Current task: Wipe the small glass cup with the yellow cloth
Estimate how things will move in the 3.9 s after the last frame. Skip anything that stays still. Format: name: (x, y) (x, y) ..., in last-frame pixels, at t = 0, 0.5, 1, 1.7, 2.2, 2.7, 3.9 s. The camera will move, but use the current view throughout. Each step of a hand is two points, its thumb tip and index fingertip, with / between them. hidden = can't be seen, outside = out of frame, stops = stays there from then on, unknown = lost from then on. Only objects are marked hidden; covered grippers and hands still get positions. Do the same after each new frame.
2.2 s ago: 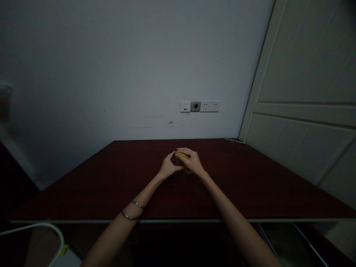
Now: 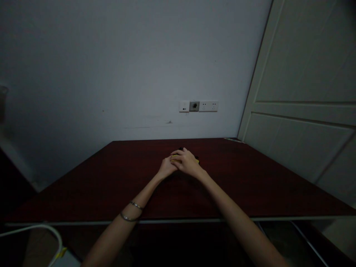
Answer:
left hand: (180, 165)/(180, 161) (184, 165)/(181, 160) (178, 158)/(179, 161) (181, 167)/(177, 152) (183, 168)/(179, 155) (182, 165)/(174, 151) (181, 167)/(175, 150)
right hand: (173, 162)/(169, 161) (182, 150)/(179, 148) (176, 168)/(179, 148) (180, 158)/(183, 148) (178, 160)/(181, 149) (181, 156)/(180, 152) (179, 161)/(175, 157)

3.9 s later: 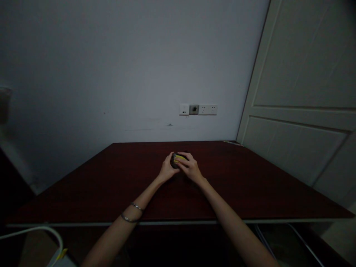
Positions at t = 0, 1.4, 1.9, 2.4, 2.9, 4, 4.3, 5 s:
yellow cloth: (181, 160) (186, 164) (187, 164) (187, 165) (185, 165) (185, 163) (185, 164) (188, 165)
left hand: (181, 169)/(175, 152) (184, 171)/(179, 157) (184, 168)/(180, 158) (184, 168)/(180, 158) (182, 165)/(180, 158) (184, 169)/(181, 155) (183, 168)/(179, 155) (183, 173)/(178, 153)
right hand: (179, 163)/(175, 159) (180, 159)/(178, 156) (182, 159)/(180, 156) (182, 159)/(180, 156) (183, 157)/(182, 149) (180, 160)/(183, 150) (181, 158)/(182, 150) (185, 155)/(182, 152)

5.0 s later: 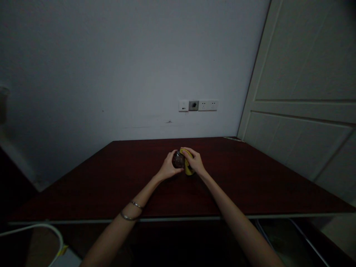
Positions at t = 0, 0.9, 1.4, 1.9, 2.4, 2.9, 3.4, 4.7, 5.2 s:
yellow cloth: (187, 162) (182, 156) (186, 158) (187, 159) (187, 160) (185, 159) (186, 163) (178, 154) (184, 158)
left hand: (183, 170)/(178, 150) (181, 166)/(176, 151) (184, 164)/(179, 152) (177, 159)/(182, 157) (172, 153)/(181, 157) (167, 151)/(180, 158) (167, 151)/(178, 158) (169, 152)/(179, 161) (168, 152)/(183, 162)
right hand: (184, 152)/(181, 149) (179, 159)/(174, 156) (183, 155)/(179, 151) (185, 153)/(183, 147) (185, 156)/(182, 149) (185, 163)/(182, 155) (187, 168)/(181, 157) (180, 159)/(174, 150) (184, 158)/(180, 150)

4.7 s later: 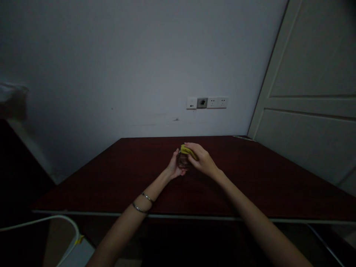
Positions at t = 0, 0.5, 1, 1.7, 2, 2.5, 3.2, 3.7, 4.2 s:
yellow cloth: (189, 152) (195, 156) (198, 161) (197, 169) (194, 169) (190, 167) (189, 163) (193, 156) (199, 156)
left hand: (178, 149)/(189, 159) (177, 149)/(192, 160) (177, 149)/(191, 160) (175, 148)/(188, 157) (175, 148)/(189, 157) (180, 149)/(190, 155) (183, 150)/(191, 158) (186, 154)/(190, 154) (185, 149)/(189, 156)
right hand: (190, 156)/(184, 147) (195, 156)/(190, 148) (198, 160)/(194, 152) (197, 167)/(193, 161) (195, 170)/(189, 164) (190, 172)/(184, 167) (188, 167)/(183, 162) (193, 160)/(187, 154) (195, 153)/(189, 147)

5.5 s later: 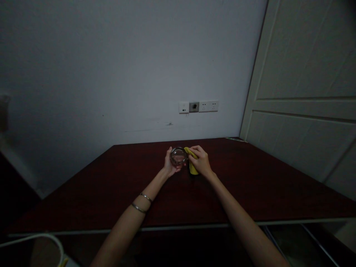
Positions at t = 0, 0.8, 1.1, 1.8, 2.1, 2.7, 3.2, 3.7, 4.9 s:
yellow cloth: (192, 161) (191, 163) (190, 164) (186, 167) (184, 166) (184, 167) (193, 158) (196, 160) (186, 171)
left hand: (170, 148)/(185, 157) (168, 147)/(182, 155) (167, 147)/(181, 154) (166, 148)/(176, 152) (167, 148)/(178, 151) (176, 149)/(181, 156) (180, 154)/(184, 159) (175, 150)/(186, 155) (171, 148)/(181, 152)
right hand: (190, 154)/(186, 149) (190, 157)/(186, 152) (188, 159)/(184, 155) (183, 164)/(180, 160) (180, 166)/(178, 163) (181, 161)/(178, 157) (188, 153)/(184, 149) (193, 154)/(188, 148) (188, 161)/(183, 154)

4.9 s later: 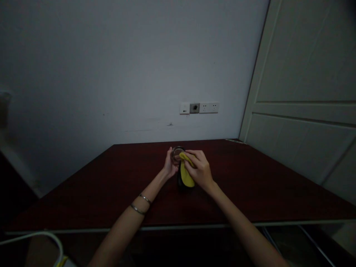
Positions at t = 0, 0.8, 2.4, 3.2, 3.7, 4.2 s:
yellow cloth: (186, 171) (183, 152) (179, 175) (184, 154) (177, 166) (191, 159)
left hand: (171, 148)/(181, 153) (173, 148)/(184, 158) (172, 149)/(181, 154) (178, 152)/(184, 160) (174, 150)/(183, 156) (176, 150)/(185, 158)
right hand: (188, 161)/(183, 154) (187, 157)/(180, 151) (179, 170)/(172, 163) (187, 159)/(180, 152) (182, 171)/(174, 167) (194, 163)/(185, 156)

